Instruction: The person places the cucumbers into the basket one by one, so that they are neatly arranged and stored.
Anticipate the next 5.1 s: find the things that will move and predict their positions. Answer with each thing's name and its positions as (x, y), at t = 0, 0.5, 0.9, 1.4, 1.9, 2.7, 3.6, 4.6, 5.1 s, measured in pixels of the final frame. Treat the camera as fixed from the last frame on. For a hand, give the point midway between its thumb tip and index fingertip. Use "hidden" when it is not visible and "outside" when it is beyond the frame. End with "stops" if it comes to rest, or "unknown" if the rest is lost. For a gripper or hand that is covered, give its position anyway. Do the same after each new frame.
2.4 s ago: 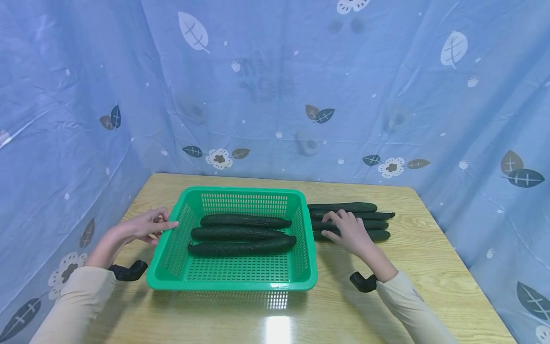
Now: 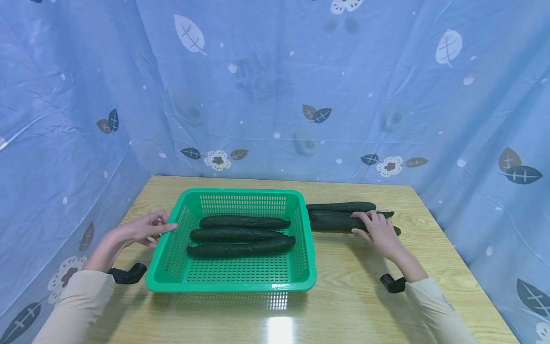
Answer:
dark green tapered cucumber: (354, 225) (358, 216) (355, 215) (342, 213) (327, 213) (283, 214) (249, 236) (245, 248) (247, 261)
right hand: (354, 225) (359, 217) (348, 216) (334, 214) (314, 212) (273, 214) (240, 236) (237, 248) (243, 258)

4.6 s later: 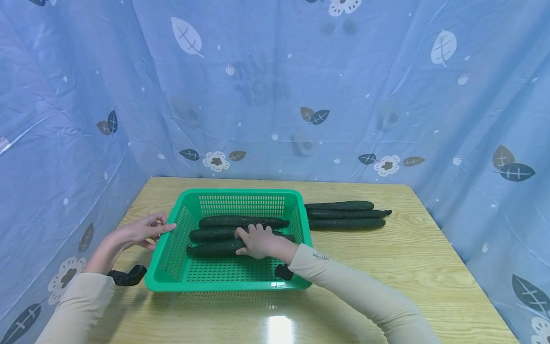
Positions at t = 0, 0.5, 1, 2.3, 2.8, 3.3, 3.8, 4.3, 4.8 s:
dark green tapered cucumber: (244, 247) (246, 261) stops
right hand: (236, 248) (242, 257) (251, 248) (290, 223) (308, 220) (327, 223) (341, 225) stops

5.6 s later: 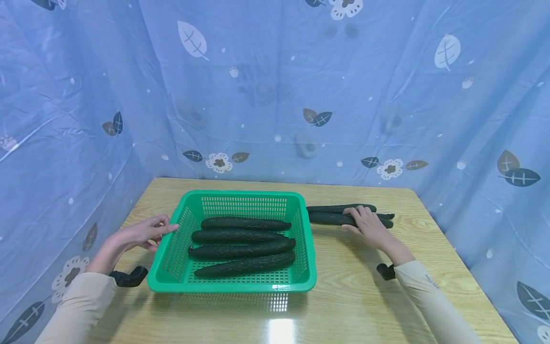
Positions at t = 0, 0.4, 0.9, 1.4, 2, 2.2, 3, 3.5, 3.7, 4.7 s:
dark green straight cucumber: (349, 220) (356, 208) (354, 201) (334, 193) (307, 190) (295, 191) (264, 201) (251, 213) (250, 216) (247, 224)
right hand: (346, 222) (352, 210) (348, 201) (328, 193) (300, 190) (288, 191) (255, 201) (240, 211) (240, 215) (242, 223)

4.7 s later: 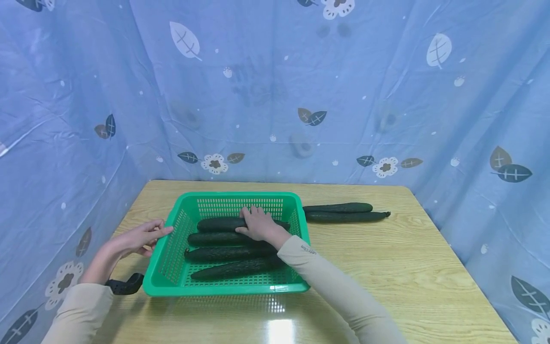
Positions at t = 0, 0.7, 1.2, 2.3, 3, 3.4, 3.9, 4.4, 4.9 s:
right hand: (238, 224) (240, 222) (246, 216) (289, 203) (313, 207) (327, 210) (332, 216) stops

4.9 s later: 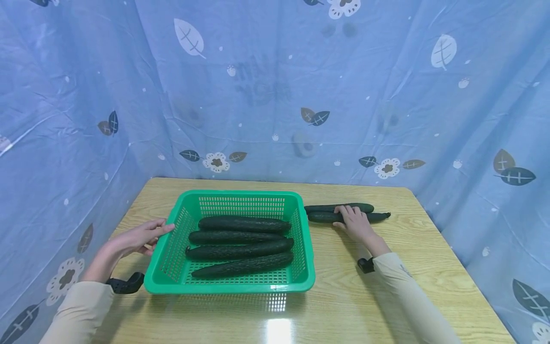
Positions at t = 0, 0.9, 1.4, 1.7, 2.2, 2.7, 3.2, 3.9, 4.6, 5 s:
dark green cucumber with pointed stem: (346, 218) (347, 215) (352, 207) (355, 202) (349, 193) (327, 190) (295, 193) (262, 208) (248, 222) (241, 234)
right hand: (337, 219) (335, 214) (337, 204) (339, 196) (332, 188) (307, 186) (275, 191) (240, 207) (221, 221) (216, 229)

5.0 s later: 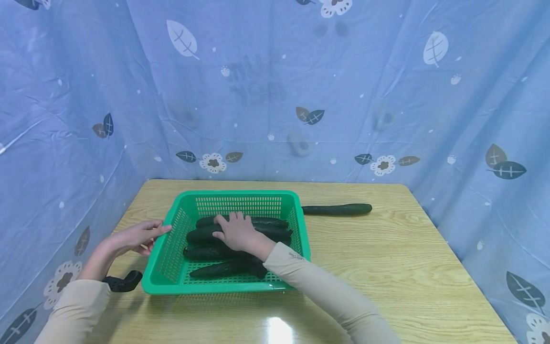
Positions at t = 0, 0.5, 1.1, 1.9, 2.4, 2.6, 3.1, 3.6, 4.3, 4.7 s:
right hand: (213, 229) (216, 236) (224, 240) (248, 224) (269, 208) (281, 201) (306, 196) (322, 199) (331, 208) (334, 210)

